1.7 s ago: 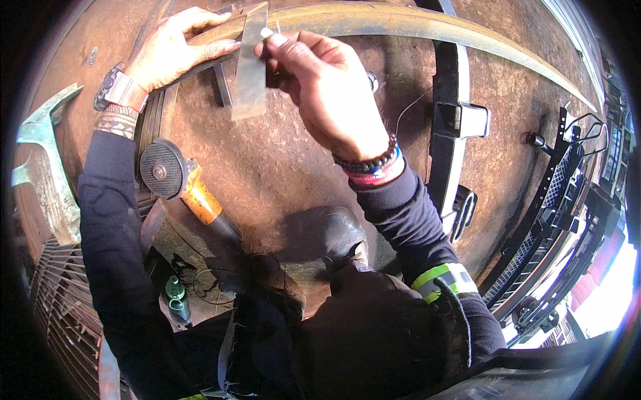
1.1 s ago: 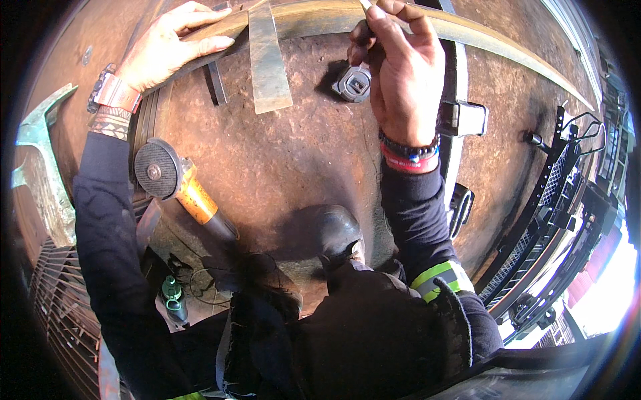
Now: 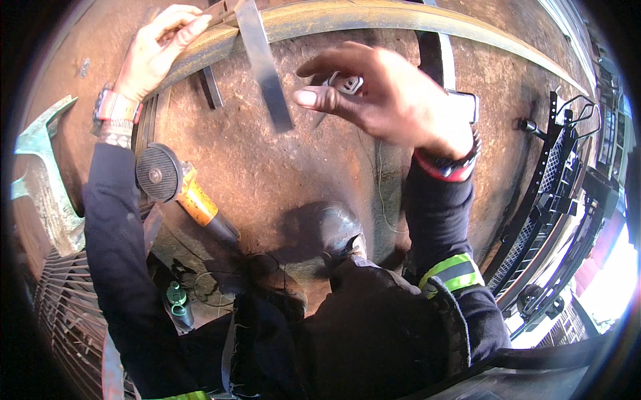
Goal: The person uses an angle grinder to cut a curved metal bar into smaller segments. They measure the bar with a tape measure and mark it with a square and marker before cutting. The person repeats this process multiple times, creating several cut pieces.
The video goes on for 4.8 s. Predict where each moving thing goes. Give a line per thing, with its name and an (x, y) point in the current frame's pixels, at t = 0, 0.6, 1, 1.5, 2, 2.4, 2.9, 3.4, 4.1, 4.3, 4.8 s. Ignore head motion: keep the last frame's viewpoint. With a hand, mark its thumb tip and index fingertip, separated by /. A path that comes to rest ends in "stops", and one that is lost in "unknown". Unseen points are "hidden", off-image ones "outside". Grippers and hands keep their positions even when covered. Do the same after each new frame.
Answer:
yellow angle grinder: (187, 195) (195, 187) (214, 200) (430, 169) (529, 252) (415, 194) (390, 165) (389, 161) stops
metal try square: (256, 50) (308, 85) (271, 75) stops
long rusty metal bar: (381, 15) (381, 15) (381, 15) (381, 15) (386, 63) (423, 84) (402, 79) (403, 80) (405, 83) (405, 84) (412, 87)
left hand: (198, 35)/(202, 24) (238, 224)/(213, 222) (261, 231)/(237, 223) (357, 233)/(356, 180) (230, 107)/(223, 68) (246, 111)/(249, 78) (234, 118)/(239, 81) (234, 116)/(239, 84) (232, 114)/(239, 80) stops
right hand: (299, 107)/(311, 74) (317, 164)/(325, 161) (233, 236)/(224, 212) (404, 175)/(402, 151) (502, 225)/(508, 205) (395, 204)/(411, 179) (373, 187)/(392, 165) (373, 184)/(391, 163) (373, 186)/(391, 160) (377, 185)/(389, 166) (376, 184)/(394, 157)

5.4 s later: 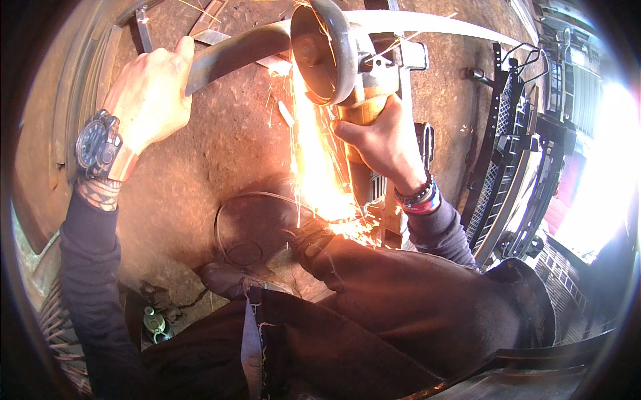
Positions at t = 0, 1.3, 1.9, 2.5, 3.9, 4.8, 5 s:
yellow angle grinder: (356, 88) (356, 67) (354, 86) (356, 75) (357, 71) (357, 69) (356, 78)
long rusty metal bar: (371, 20) (383, 16) (380, 18) (379, 19) (387, 19) (385, 20) (381, 19)
right hand: (339, 124)/(350, 100) (336, 102)/(343, 81) (340, 124)/(351, 103) (343, 115)/(347, 98) (340, 106)/(346, 85) (343, 107)/(350, 87) (342, 115)/(349, 96)

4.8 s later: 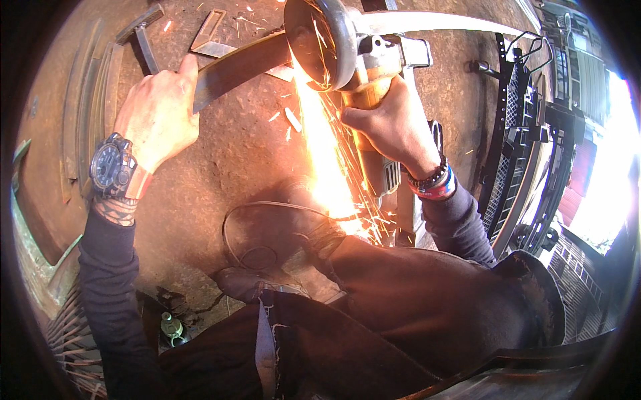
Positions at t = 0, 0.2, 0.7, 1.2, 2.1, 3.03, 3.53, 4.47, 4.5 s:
yellow angle grinder: (358, 72) (357, 82) (356, 77) (357, 86) (357, 90) (354, 87) (355, 91) (354, 84) (354, 83)
long rusty metal bar: (379, 22) (375, 22) (376, 22) (373, 22) (375, 21) (367, 31) (368, 27) (379, 21) (379, 21)
right hand: (346, 112)/(352, 91) (346, 119)/(352, 99) (343, 114)/(350, 94) (345, 125)/(352, 102) (346, 128)/(352, 106) (342, 129)/(352, 106) (343, 128)/(353, 108) (342, 121)/(351, 95) (342, 121)/(350, 95)

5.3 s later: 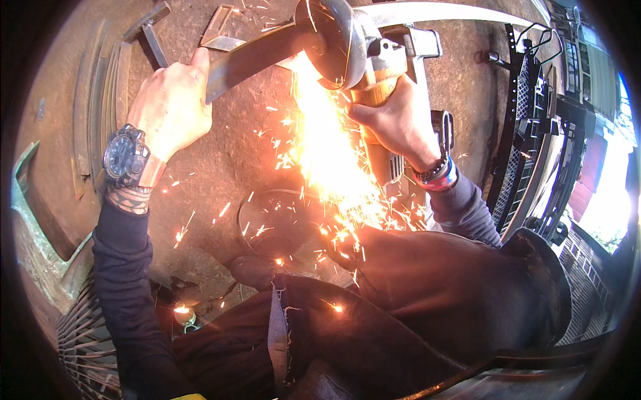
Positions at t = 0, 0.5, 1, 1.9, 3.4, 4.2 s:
yellow angle grinder: (365, 70) (368, 78) (368, 74) (401, 78) (383, 83) (378, 65)
long rusty metal bar: (387, 13) (384, 14) (385, 13) (411, 11) (402, 18) (407, 16)
left hand: (198, 95)/(195, 65) (201, 98)/(202, 62) (201, 96)/(198, 61) (235, 89)/(207, 76) (223, 97)/(199, 78) (230, 94)/(198, 83)
right hand: (351, 109)/(363, 80) (359, 108)/(362, 90) (355, 107)/(364, 81) (383, 117)/(392, 96) (372, 120)/(380, 96) (364, 102)/(371, 76)

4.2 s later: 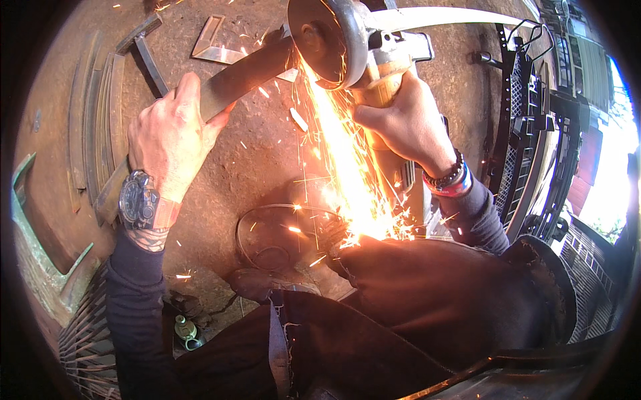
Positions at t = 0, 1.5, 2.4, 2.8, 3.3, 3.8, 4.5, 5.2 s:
yellow angle grinder: (369, 70) (378, 88) (376, 90) (376, 77) (376, 88) (376, 89) (371, 90) (367, 88)
long rusty metal bar: (396, 19) (377, 21) (382, 27) (402, 38) (407, 42) (404, 37) (388, 23) (399, 17)
right hand: (356, 108)/(362, 82) (366, 128)/(371, 102) (365, 128)/(374, 101) (359, 105)/(364, 87) (363, 118)/(369, 97) (363, 119)/(368, 100) (365, 126)/(368, 105) (362, 121)/(362, 99)

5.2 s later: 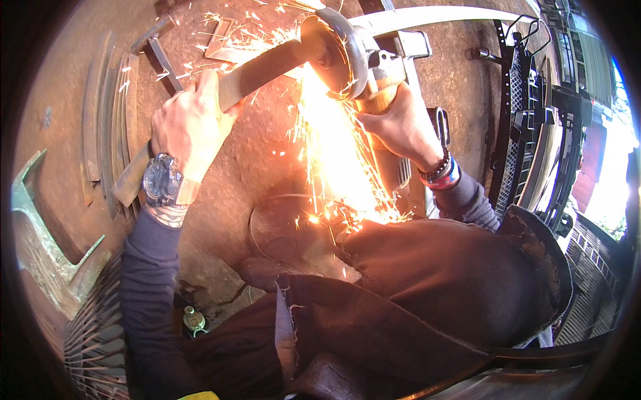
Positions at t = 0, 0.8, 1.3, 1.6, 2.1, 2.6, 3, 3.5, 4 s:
yellow angle grinder: (368, 84) (364, 83) (363, 88) (363, 79) (354, 78) (397, 81) (393, 50) (265, 42) (230, 121)
long rusty metal bar: (386, 21) (398, 11) (398, 9) (404, 5) outside outside stops
short rusty metal bar segment: hidden hidden hidden hidden hidden (197, 76) (135, 110) (145, 124) (145, 124)
left hand: (236, 100)/(210, 87) (237, 100)/(210, 86) (231, 104)/(208, 86) (234, 104)/(211, 86) (223, 101)/(205, 84) (211, 87)/(184, 76) (196, 96)/(165, 51) (269, 182)/(291, 129) (261, 213)/(217, 165)
right hand: (363, 115)/(363, 94) (361, 115)/(366, 92) (358, 117)/(368, 95) (357, 111)/(367, 87) (346, 111)/(365, 89) (380, 110)/(385, 90) (377, 74)/(375, 62) (252, 64)/(238, 65) (220, 129)/(218, 129)

